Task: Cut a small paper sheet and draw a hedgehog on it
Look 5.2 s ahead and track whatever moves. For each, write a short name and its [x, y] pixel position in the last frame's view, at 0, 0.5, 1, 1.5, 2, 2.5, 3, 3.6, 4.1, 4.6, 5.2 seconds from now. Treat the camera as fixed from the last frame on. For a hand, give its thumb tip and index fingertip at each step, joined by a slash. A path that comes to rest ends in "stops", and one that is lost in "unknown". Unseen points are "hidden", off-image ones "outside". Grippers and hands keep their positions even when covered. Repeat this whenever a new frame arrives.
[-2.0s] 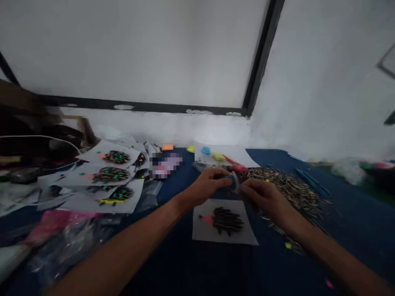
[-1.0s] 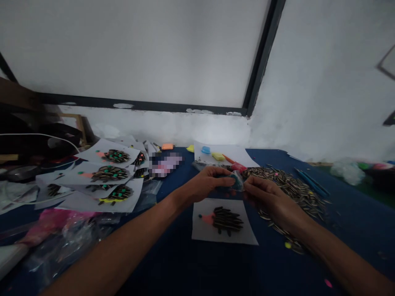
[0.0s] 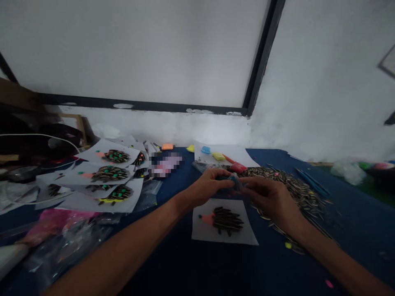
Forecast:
small clear plastic bag of dark teal clay: [235, 183] [235, 185] [235, 186] [236, 187] [231, 181] [213, 176] stops
left hand: [240, 183]/[241, 182] [239, 183]/[238, 183] [247, 187]/[240, 187] [246, 191]/[240, 188] [236, 183]/[233, 179] [218, 176]/[214, 173] stops
right hand: [241, 189]/[237, 185] [240, 191]/[236, 190] [240, 191]/[236, 191] [243, 192]/[239, 192] [256, 182]/[253, 179] [242, 184]/[240, 190] [238, 189]/[239, 190] [239, 187]/[235, 186] [239, 188]/[238, 192] [241, 184]/[246, 201] [241, 184]/[245, 198]

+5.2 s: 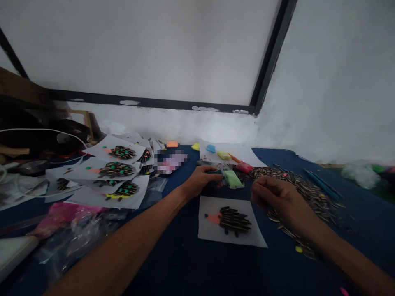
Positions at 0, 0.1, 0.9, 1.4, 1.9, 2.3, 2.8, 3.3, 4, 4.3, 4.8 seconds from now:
right hand: [250, 185]/[253, 198] [250, 185]/[253, 198] [243, 194]/[239, 194] [242, 200]/[237, 198] [239, 202]/[242, 208] [241, 202]/[237, 204] [241, 206]/[235, 207] [237, 214]/[235, 216] [233, 218]/[230, 220] [234, 216]/[234, 223] [237, 218]/[233, 223]

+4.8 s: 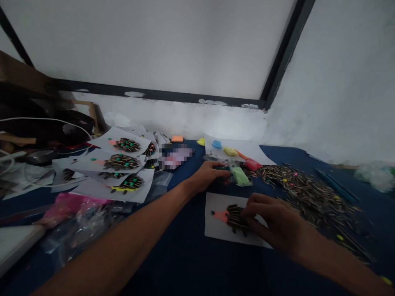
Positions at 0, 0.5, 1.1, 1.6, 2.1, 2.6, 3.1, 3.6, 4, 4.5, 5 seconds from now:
small clear plastic bag of dark teal clay: [227, 169] [227, 169] [227, 169] [228, 170] [228, 169] [249, 179] [252, 181] [253, 184] [254, 185] [246, 179] [231, 171]
left hand: [235, 173]/[232, 170] [232, 173]/[231, 170] [235, 173]/[231, 170] [233, 173]/[230, 170] [235, 173]/[232, 169] [258, 182]/[252, 181] [261, 183]/[256, 183] [263, 184]/[257, 188] [266, 189]/[258, 189] [255, 185]/[252, 180] [236, 170]/[234, 165]
right hand: [246, 217]/[242, 222] [248, 218]/[242, 222] [246, 219]/[239, 223] [246, 217]/[243, 222] [256, 193]/[256, 200] [255, 190]/[250, 193] [259, 189]/[261, 191] [260, 193]/[254, 188] [263, 192]/[257, 192] [278, 184]/[278, 181] [256, 193]/[254, 198]

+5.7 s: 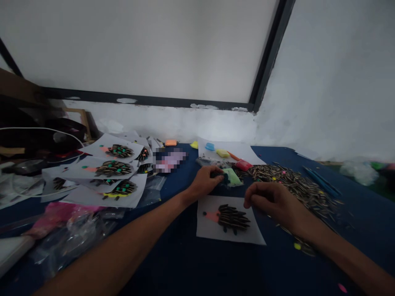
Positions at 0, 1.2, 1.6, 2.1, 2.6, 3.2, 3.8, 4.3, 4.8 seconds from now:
right hand: [249, 200]/[246, 205] [243, 194]/[242, 195] [242, 196]/[244, 204] [241, 203]/[251, 210] [242, 198]/[253, 212] [241, 201]/[248, 209] [242, 200]/[244, 210] [244, 210]/[243, 216] [246, 215]/[247, 219]

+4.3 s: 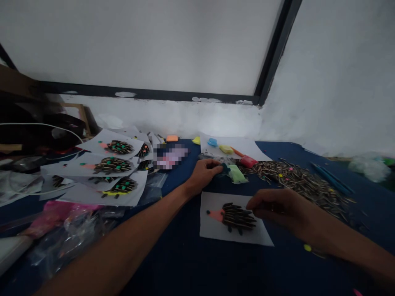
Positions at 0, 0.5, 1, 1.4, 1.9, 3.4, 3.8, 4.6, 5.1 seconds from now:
right hand: [251, 211]/[249, 216] [253, 215]/[253, 219] [253, 212]/[254, 220] [253, 213]/[253, 224] [249, 215]/[247, 224] [249, 213]/[245, 222] [252, 212]/[245, 221] [259, 215]/[245, 219] [260, 215]/[251, 224]

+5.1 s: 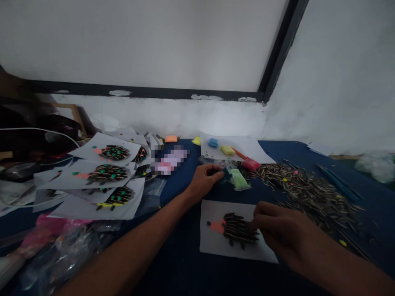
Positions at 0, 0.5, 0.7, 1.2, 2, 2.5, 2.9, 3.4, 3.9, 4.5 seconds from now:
small clear plastic bag of dark teal clay: [226, 173] [226, 173] [225, 172] [246, 186] [252, 186] [256, 188] [263, 184] [264, 182] [268, 190] [271, 189]
left hand: [225, 173]/[225, 172] [226, 173]/[225, 172] [226, 173]/[224, 172] [246, 184]/[242, 181] [258, 192]/[255, 187] [257, 183]/[256, 182] [229, 184]/[232, 184] [208, 204]/[211, 201] stops
right hand: [263, 230]/[254, 240] [257, 221]/[251, 228] [257, 209]/[254, 216] [255, 196]/[255, 199] [258, 193]/[260, 203] [257, 195]/[267, 209] [269, 183]/[276, 198] [274, 188]/[275, 186] [271, 190]/[268, 191] [257, 207]/[263, 215]

